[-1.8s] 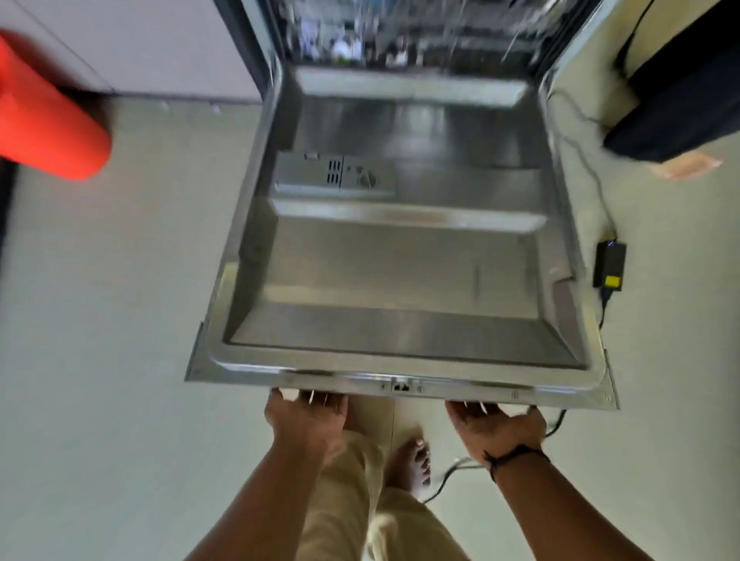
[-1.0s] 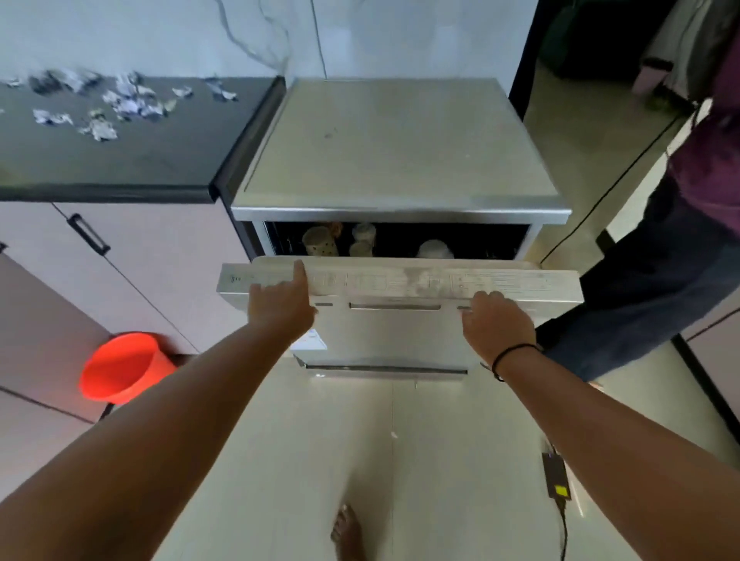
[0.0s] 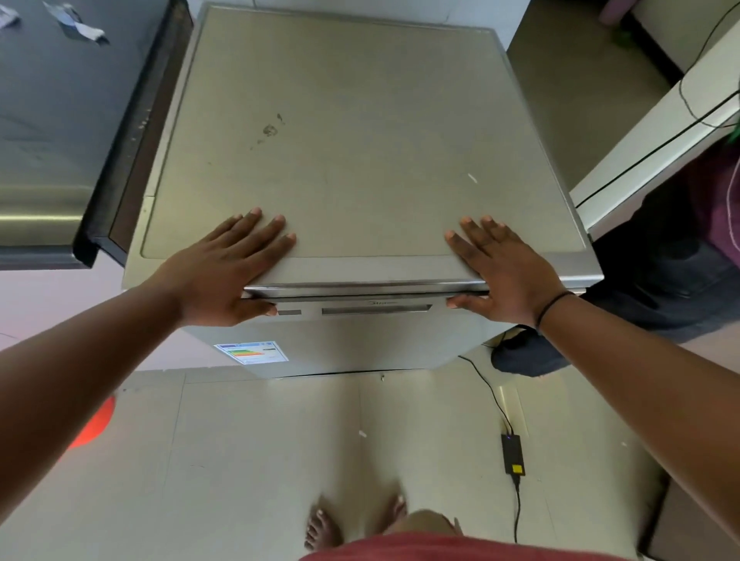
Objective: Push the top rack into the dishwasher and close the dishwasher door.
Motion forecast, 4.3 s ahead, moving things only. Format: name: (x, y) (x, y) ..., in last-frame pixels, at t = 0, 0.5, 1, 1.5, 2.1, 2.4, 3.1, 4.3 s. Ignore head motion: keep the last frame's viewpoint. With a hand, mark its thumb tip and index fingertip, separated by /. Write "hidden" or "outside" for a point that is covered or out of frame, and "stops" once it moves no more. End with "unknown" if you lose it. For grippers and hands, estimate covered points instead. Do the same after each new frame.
left hand: (278, 302)/(286, 230) (295, 295)/(292, 221) (276, 165)/(243, 109) outside outside outside (217, 40)/outside (216, 321)/(202, 241)
right hand: (448, 295)/(452, 232) (438, 292)/(451, 222) (375, 181)/(390, 126) (218, 27)/outside outside outside (250, 94)/(251, 70) (362, 284)/(385, 218)

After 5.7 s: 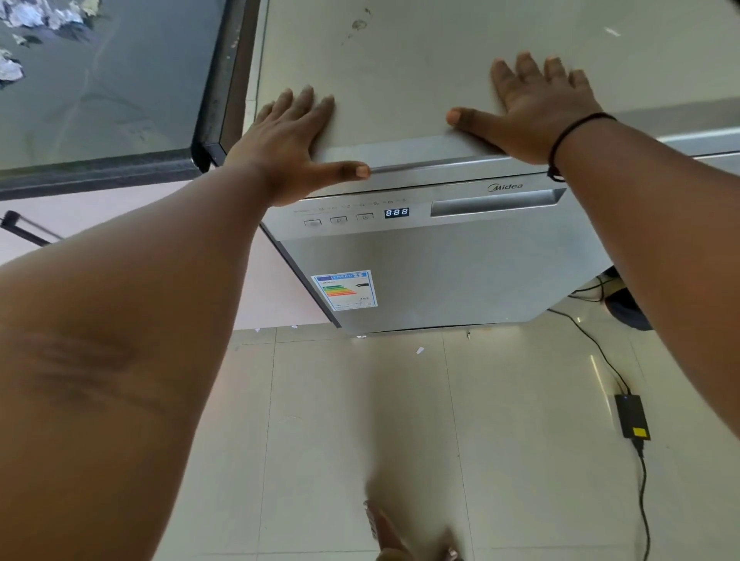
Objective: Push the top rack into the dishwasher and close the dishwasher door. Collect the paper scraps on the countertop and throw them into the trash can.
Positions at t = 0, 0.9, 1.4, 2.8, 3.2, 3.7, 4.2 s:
bunch of white paper scraps: (8, 67) (8, 67) (8, 67) (8, 67) (8, 67) (31, 51) (41, 18)
bunch of white and cream paper scraps: (67, 14) (67, 14) (67, 14) (67, 14) (67, 14) (64, 17) outside
left hand: (365, 170)/(327, 91) (367, 170)/(331, 99) (95, 118)/(94, 69) outside outside (40, 52)/outside (29, 12)/(32, 26)
right hand: (456, 114)/(499, 61) (436, 109)/(502, 86) (141, 107)/(255, 86) outside outside (48, 28)/outside outside

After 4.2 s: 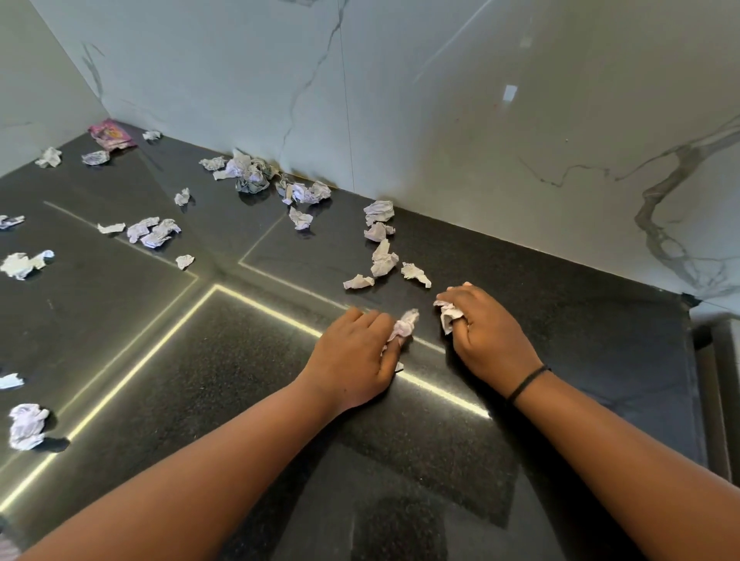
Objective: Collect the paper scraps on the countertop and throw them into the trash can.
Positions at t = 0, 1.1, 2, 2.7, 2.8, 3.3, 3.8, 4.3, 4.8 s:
bunch of white paper scraps: (399, 331) (313, 280) (316, 228) (324, 256) (318, 270) (284, 388) outside outside outside
bunch of white and cream paper scraps: (449, 315) (358, 259) (360, 226) (367, 252) (371, 268) (371, 354) (258, 460) outside outside
left hand: (398, 339)/(387, 341) (316, 266)/(305, 289) (324, 226)/(317, 222) (336, 247)/(317, 251) (334, 261)/(313, 271) (291, 380)/(271, 396) (132, 557)/(117, 558) outside outside
right hand: (459, 314)/(438, 298) (345, 254)/(355, 255) (343, 224)/(363, 221) (359, 246)/(365, 244) (352, 263)/(372, 266) (358, 340)/(370, 361) (249, 451)/(264, 472) outside outside

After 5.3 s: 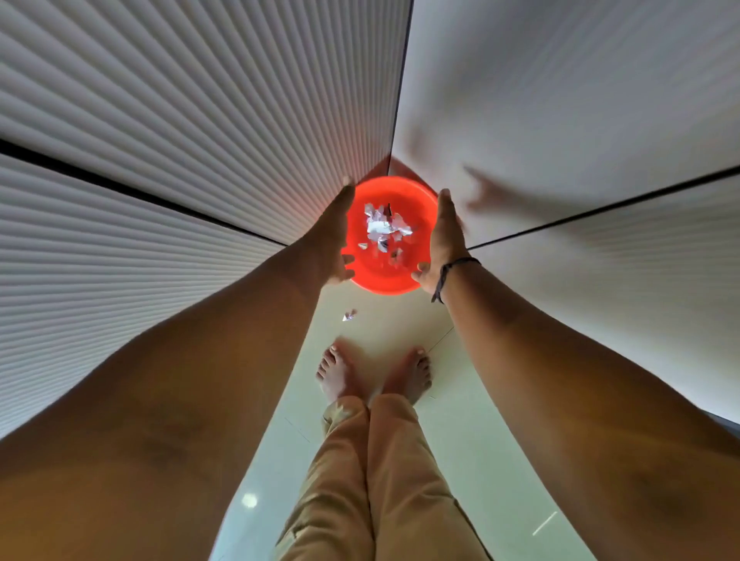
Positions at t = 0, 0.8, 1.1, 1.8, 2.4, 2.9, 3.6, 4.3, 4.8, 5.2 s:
left hand: (357, 181)/(356, 221) (480, 186)/(512, 26) unknown
right hand: (442, 191)/(424, 212) (478, 133)/outside unknown

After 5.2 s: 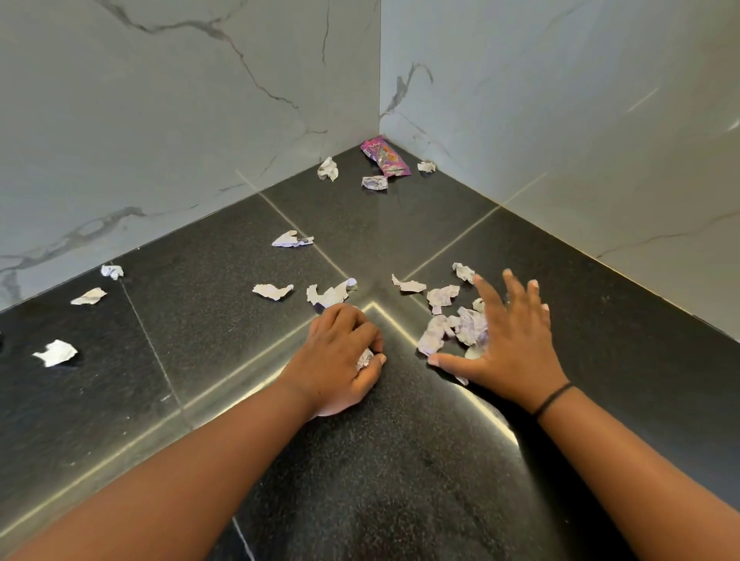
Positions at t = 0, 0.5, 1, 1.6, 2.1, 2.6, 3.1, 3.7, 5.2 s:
bunch of crumpled white paper pieces: (364, 359) (356, 338) (352, 323) (370, 330) (367, 326) (366, 356) (357, 479) outside outside
bunch of white and grey crumpled paper: (467, 327) (397, 306) (403, 307) (399, 292) (403, 349) (406, 421) (458, 492) outside outside
left hand: (382, 356)/(376, 349) (374, 337)/(357, 280) (365, 321)/(351, 271) (384, 325)/(366, 324) (368, 329)/(358, 333) (369, 382)/(353, 401) outside outside outside
right hand: (432, 362)/(472, 279) (381, 327)/(388, 284) (393, 309)/(400, 305) (383, 294)/(377, 291) (379, 360)/(389, 347) (397, 463)/(425, 477) outside outside outside

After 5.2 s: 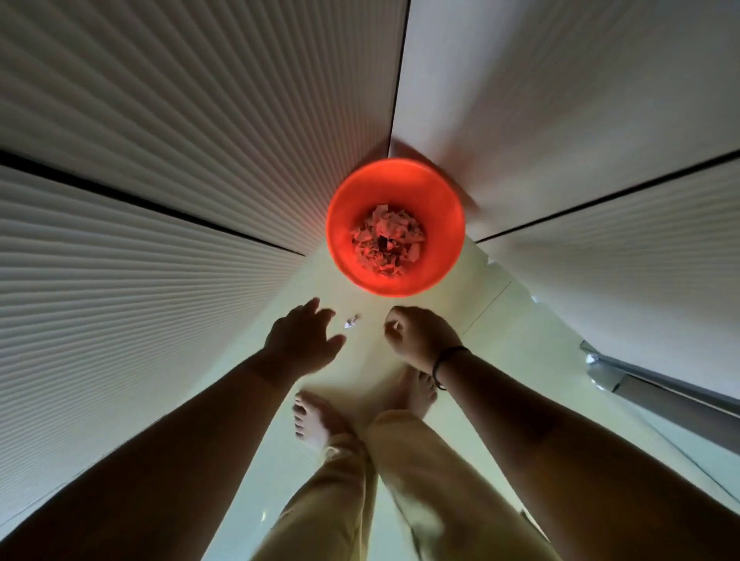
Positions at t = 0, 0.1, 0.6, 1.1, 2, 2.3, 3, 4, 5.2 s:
left hand: (345, 332)/(332, 305) (326, 350)/(318, 323) (315, 355)/(310, 336) (333, 389)/(328, 370) unknown
right hand: (387, 326)/(389, 326) (376, 347)/(371, 345) (350, 341)/(342, 326) (373, 357)/(362, 344) unknown

